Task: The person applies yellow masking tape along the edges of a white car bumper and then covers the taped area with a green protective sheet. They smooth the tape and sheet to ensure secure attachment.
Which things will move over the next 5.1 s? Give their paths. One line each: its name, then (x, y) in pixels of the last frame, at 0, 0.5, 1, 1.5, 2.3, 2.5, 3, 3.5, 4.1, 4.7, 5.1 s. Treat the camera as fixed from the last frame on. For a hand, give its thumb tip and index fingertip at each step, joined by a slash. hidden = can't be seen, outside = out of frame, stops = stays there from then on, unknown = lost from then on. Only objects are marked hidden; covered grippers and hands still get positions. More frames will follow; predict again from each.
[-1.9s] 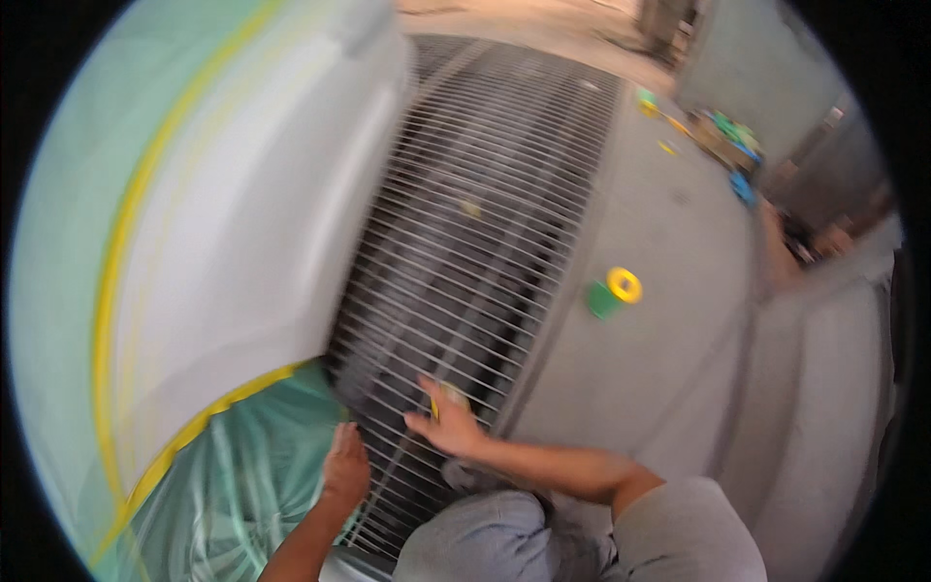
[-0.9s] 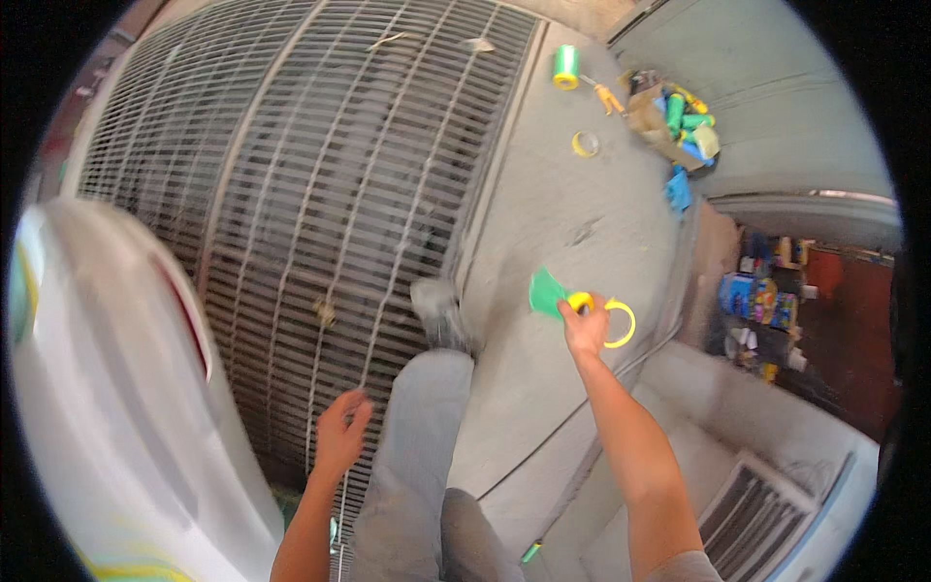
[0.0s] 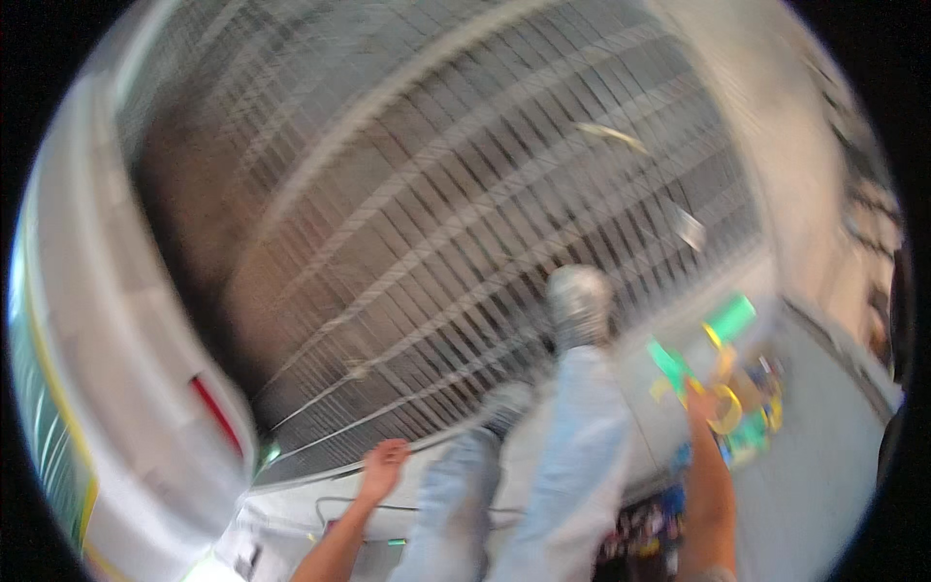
yellow masking tape roll: (722, 409) (447, 87) (240, 326) (264, 358) (273, 344) (272, 395) (257, 418) (230, 384) (223, 397) stops
left hand: (404, 450)/(404, 446) (329, 357)/(337, 368) (307, 413)/(288, 456) (290, 435)/(260, 453) (277, 403)/(259, 408) (275, 429)/(269, 422) (255, 441)/(254, 422) (240, 464)/(241, 453) stops
right hand: (685, 377)/(700, 393) (402, 113)/(416, 131) (268, 382)/(212, 356) (281, 411)/(290, 404) (288, 350)/(252, 344) (283, 404)/(250, 387) (268, 421)/(229, 406) (234, 388)/(216, 383) (224, 409)/(204, 398) (219, 405)/(202, 394) (220, 399)/(205, 393)

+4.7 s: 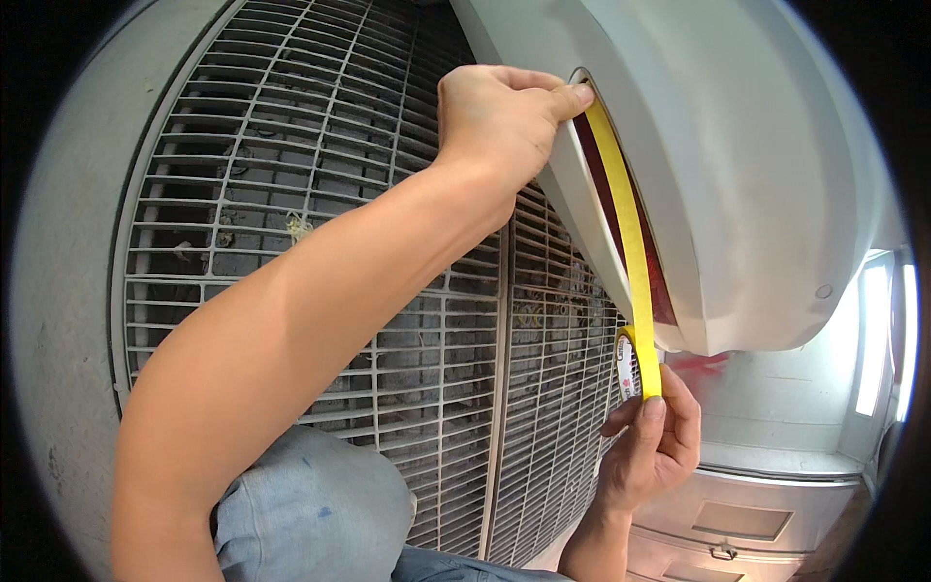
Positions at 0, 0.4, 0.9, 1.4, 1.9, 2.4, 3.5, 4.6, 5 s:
yellow masking tape roll: (636, 364) (631, 361) (632, 358) (631, 354) (632, 354) (633, 347) (640, 351) (602, 363) (555, 404)
left hand: (583, 96)/(570, 105) (582, 90)/(566, 103) (579, 85)/(559, 91) (594, 127)/(533, 82) (602, 137)/(556, 68) (627, 207)/(569, 112) (644, 281)/(610, 190) (668, 307)/(635, 201) (620, 271)/(566, 145)
right hand: (655, 400)/(665, 366) (648, 391)/(659, 360) (655, 385)/(661, 354) (668, 361)/(658, 340) (664, 356)/(657, 335) (671, 338)/(658, 327) (673, 324)/(661, 323) (645, 343)/(632, 340) (586, 383)/(573, 368)

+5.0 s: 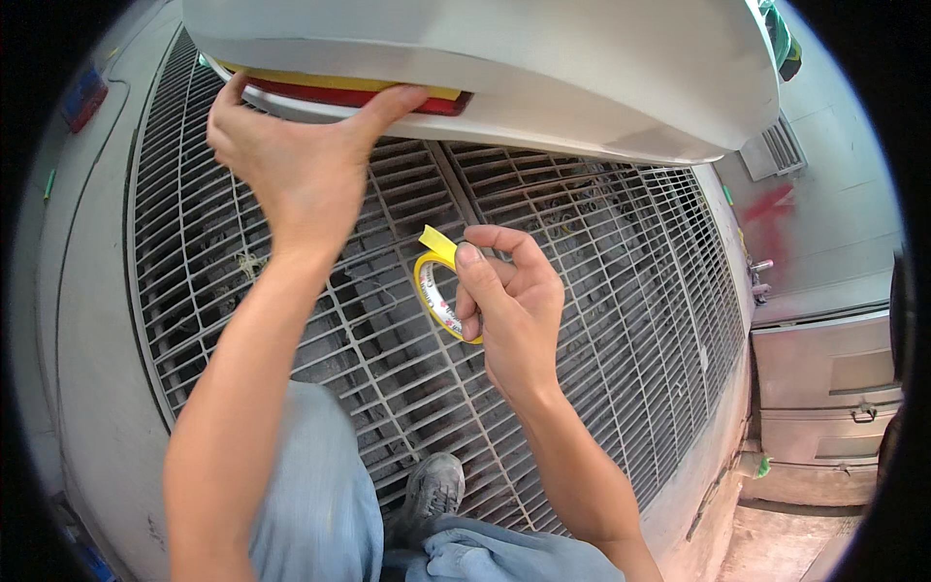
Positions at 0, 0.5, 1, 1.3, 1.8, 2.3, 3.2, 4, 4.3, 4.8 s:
yellow masking tape roll: (451, 292) (376, 242) (460, 261) (485, 231) (497, 239) (499, 239) (487, 238) (509, 198) (513, 175) (533, 157)
left hand: (408, 106)/(244, 86) (342, 207)/(348, 214) (234, 60)/(241, 63) (247, 58)/(250, 56) (242, 62)/(241, 63) (244, 55)/(236, 54) (258, 63)/(261, 66) (254, 55)/(240, 89) (256, 71)/(250, 105) (286, 89)/(297, 126)
right hand: (464, 247)/(466, 240) (387, 234)/(400, 201) (438, 256)/(460, 196) (468, 251)/(498, 194) (484, 259)/(512, 202) (486, 250)/(510, 195) (474, 249)/(493, 194) (488, 206)/(501, 220) (502, 178)/(513, 199) (501, 166)/(519, 184)

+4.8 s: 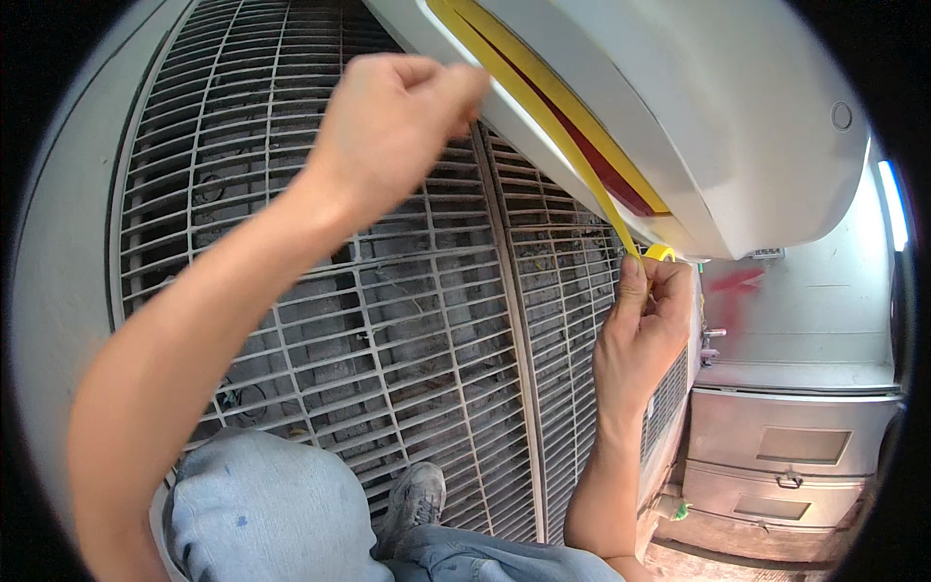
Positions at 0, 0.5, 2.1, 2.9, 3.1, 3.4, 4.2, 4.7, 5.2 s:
yellow masking tape roll: (659, 263) (660, 264) (656, 254) (656, 258) (654, 256) (652, 256) (635, 250) (586, 270) (560, 282)
left hand: (487, 82)/(463, 125) (473, 88)/(431, 55) (497, 5)/(660, 54) (487, 31)/(627, 73) (514, 49)/(652, 89) (534, 51)/(675, 98) (577, 77)/(722, 124) (585, 71)/(730, 130) (572, 300)/(552, 243)
right hand: (633, 259)/(637, 277) (615, 243)/(626, 265) (607, 201)/(610, 245) (600, 201)/(604, 243) (600, 197)/(604, 242) (602, 198)/(610, 235) (623, 202)/(622, 207) (585, 250)/(575, 242) (558, 300)/(576, 236)

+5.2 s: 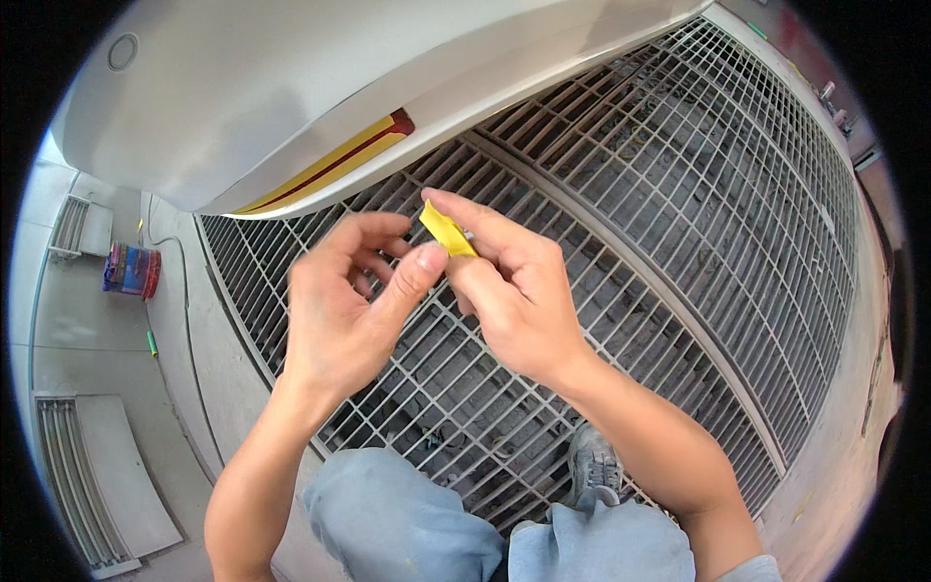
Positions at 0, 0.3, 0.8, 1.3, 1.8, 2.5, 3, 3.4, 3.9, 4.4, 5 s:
yellow masking tape roll: (451, 237) (464, 273) (490, 230) (479, 182) (476, 177) (488, 175) (484, 165) (487, 171) (483, 165) (471, 228) (523, 203)
short piece of yellow tape: hidden hidden (394, 219) (397, 142) (400, 136) (394, 123) (396, 129) (400, 130) (394, 132) (406, 139) (397, 139)
left hand: (440, 257)/(406, 223) (445, 271)/(431, 265) (373, 217)/(375, 225) (330, 161)/(246, 61) (380, 131)/(221, 36) (376, 126)/(231, 41) (384, 129)/(222, 40) (381, 131)/(221, 37) (374, 154)/(256, 90) (397, 145)/(407, 172) (401, 142)/(402, 167)
right hand: (457, 255)/(435, 187) (466, 289)/(446, 218) (484, 205)/(450, 216) (396, 145)/(382, 158) (390, 136)/(374, 149) (402, 122)/(373, 147) (402, 142)/(378, 163) (406, 145)/(387, 170) (407, 154)/(384, 174) (437, 160)/(417, 178) (468, 178)/(448, 189)

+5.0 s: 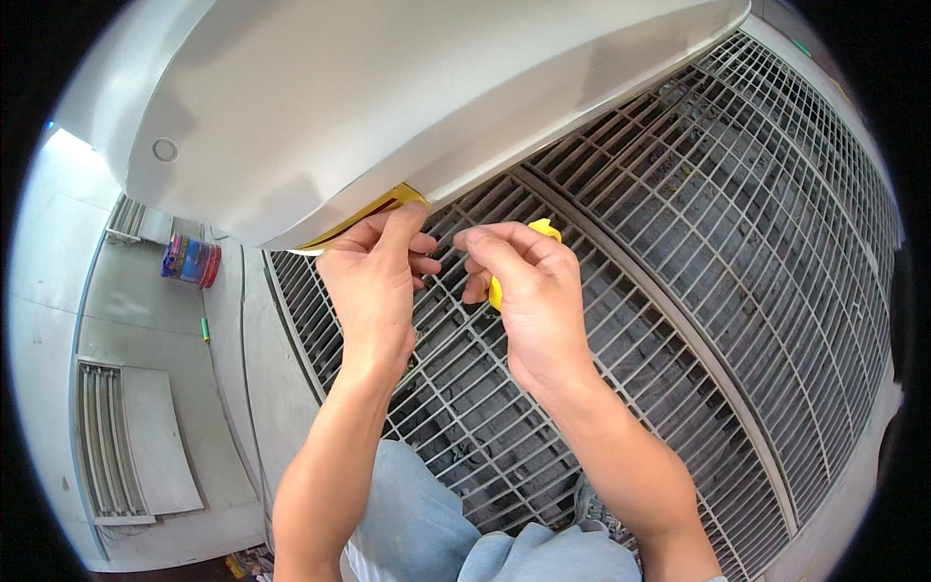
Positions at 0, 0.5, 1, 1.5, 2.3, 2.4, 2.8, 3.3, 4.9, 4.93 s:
yellow masking tape roll: (521, 259) (536, 187) (551, 190) (551, 198) (552, 203) (551, 200) (546, 200) (545, 201) (545, 269) (545, 270)
left hand: (415, 201)/(419, 220) (412, 206)/(419, 222) (422, 210)/(421, 218) (417, 215)/(413, 214) (407, 212)/(399, 217) (406, 211)/(398, 216) (418, 210)/(425, 224) (406, 206)/(397, 216) (406, 218)/(398, 205) (405, 216)/(397, 203)
right hand: (469, 237)/(455, 243) (450, 229)/(429, 202) (465, 233)/(441, 202) (473, 229)/(434, 199) (471, 231)/(432, 198) (466, 237)/(434, 199) (464, 224)/(428, 195) (466, 228)/(426, 201) (467, 286)/(489, 222) (460, 289)/(479, 224)

